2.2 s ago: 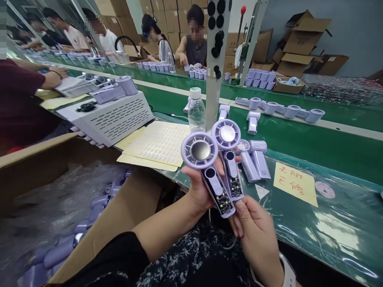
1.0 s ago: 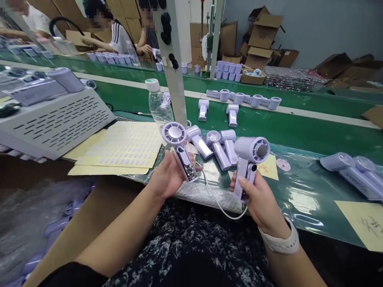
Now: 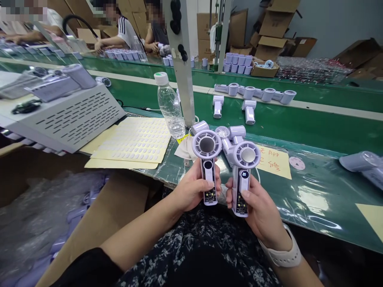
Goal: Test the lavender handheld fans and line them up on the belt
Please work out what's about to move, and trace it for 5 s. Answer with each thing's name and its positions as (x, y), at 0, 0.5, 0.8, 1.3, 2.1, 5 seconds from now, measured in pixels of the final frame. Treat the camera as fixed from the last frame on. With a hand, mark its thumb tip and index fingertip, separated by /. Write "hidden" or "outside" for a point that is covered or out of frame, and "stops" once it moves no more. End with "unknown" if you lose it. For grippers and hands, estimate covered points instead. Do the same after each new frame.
lavender handheld fan: (208, 166) (208, 166) (210, 168) (211, 167) (222, 176) (316, 152)
lavender handheld fan: (244, 175) (246, 179) (248, 177) (252, 177) (258, 186) (340, 154)
left hand: (217, 187)/(216, 164) (216, 176)/(214, 166) (220, 176)/(215, 169) (220, 176)/(214, 169) (222, 181)/(220, 165) unknown
right hand: (241, 187)/(233, 179) (244, 185)/(236, 182) (245, 181)/(238, 179) (249, 182)/(241, 179) (266, 179)/(249, 176) (315, 160)/(338, 145)

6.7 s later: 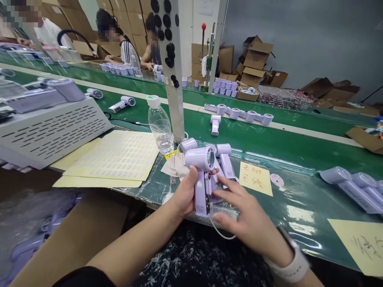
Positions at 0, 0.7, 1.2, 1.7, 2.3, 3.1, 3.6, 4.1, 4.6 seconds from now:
lavender handheld fan: (200, 175) (177, 175) (167, 178) (165, 187) (172, 180) (199, 190) (164, 186) stops
lavender handheld fan: (212, 175) (189, 173) (171, 171) (168, 177) (176, 174) (222, 192) (201, 190) (216, 191) (202, 202)
white charging cable: (224, 237) (205, 262) (202, 269) (200, 264) (204, 201) stops
left hand: (194, 164)/(211, 173) (157, 161)/(194, 171) (148, 169)/(188, 177) (141, 180)/(188, 186) (169, 176)/(192, 173) (190, 185)/(201, 187) (148, 164)/(152, 165) (143, 171)/(143, 175) (215, 195)/(212, 197)
right hand: (214, 201)/(213, 187) (202, 218)/(206, 233) (198, 214)/(194, 227) (205, 206)/(206, 231) (240, 182)/(240, 173) (214, 216)/(222, 182) (216, 197)/(214, 189) (215, 201)/(215, 188) (199, 216)/(213, 184)

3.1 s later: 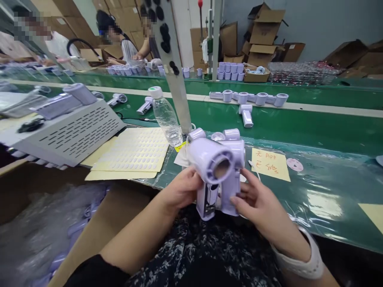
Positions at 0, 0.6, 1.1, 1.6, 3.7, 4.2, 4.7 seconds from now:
lavender handheld fan: (209, 175) (176, 174) stops
lavender handheld fan: (232, 174) (237, 171) (234, 172) (221, 178) hidden (247, 197) (233, 192)
clear plastic bag: hidden hidden hidden hidden (87, 180) (169, 153) (174, 158)
left hand: (200, 171)/(212, 173) (161, 156)/(165, 156) (157, 162)/(157, 166) (226, 180)/(224, 182) (90, 165)/(95, 160) (176, 132)/(172, 130) unknown
right hand: (227, 201)/(234, 168) (228, 183)/(226, 175) (227, 187)/(227, 175) (212, 201)/(225, 171) unknown

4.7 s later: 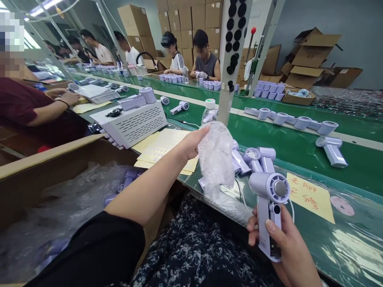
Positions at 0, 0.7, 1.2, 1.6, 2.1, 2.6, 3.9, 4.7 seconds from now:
lavender handheld fan: (271, 209) (257, 203) (257, 208) (226, 181) (230, 199) (215, 211) (194, 233) (177, 205)
clear plastic bag: (210, 161) (214, 168) (218, 166) (212, 171) (217, 163) (210, 190) (179, 231) (174, 207)
right hand: (264, 214)/(260, 206) (255, 211)/(248, 209) (256, 218)/(256, 199) (230, 195)/(228, 178) (227, 197)/(222, 202) (215, 226)/(210, 200) (196, 255)/(199, 219) (204, 250)/(193, 235)

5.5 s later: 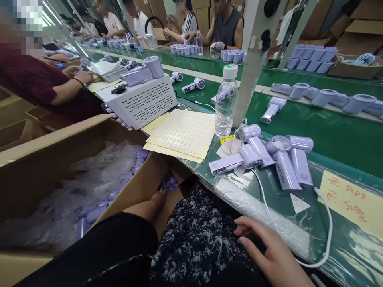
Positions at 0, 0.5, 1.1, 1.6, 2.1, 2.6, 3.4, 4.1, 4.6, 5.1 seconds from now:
lavender handheld fan: (236, 161) (236, 161) (236, 161) (239, 155) (266, 164) (261, 161) (242, 154) (198, 150) (206, 169) (217, 190)
lavender handheld fan: outside outside outside outside (312, 169) (306, 163) (287, 152) (222, 144) (197, 160) (213, 189)
white charging cable: (310, 265) (310, 265) (310, 265) (310, 265) (310, 265) (262, 270) (252, 258) (281, 219) stops
light grey wiping cloth: (229, 148) (229, 148) (229, 148) (229, 148) (229, 148) (229, 148) (229, 148) (229, 148) (238, 149) (233, 169)
right hand: (240, 237)/(231, 224) (291, 264)/(271, 234) unknown

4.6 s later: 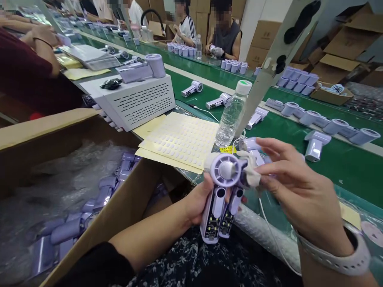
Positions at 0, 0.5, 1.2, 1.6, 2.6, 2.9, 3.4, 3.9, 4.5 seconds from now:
lavender handheld fan: (219, 191) (224, 211) (258, 208) (286, 205) (284, 209) (280, 208) (234, 168) (227, 175) (227, 175)
lavender handheld fan: (236, 199) (243, 228) (336, 233) outside (324, 242) (321, 239) (293, 220) (291, 219) (272, 228)
light grey wiping cloth: (250, 169) (240, 187) (262, 162) stops
left hand: (204, 174)/(227, 205) (219, 187)/(234, 228) unknown
right hand: (258, 170)/(253, 171) (233, 169)/(222, 177) (317, 260)/(299, 219) outside/(352, 261) (321, 261)/(303, 226) (317, 255)/(298, 227) (290, 237)/(273, 222) (288, 236)/(271, 217) (270, 248)/(267, 213)

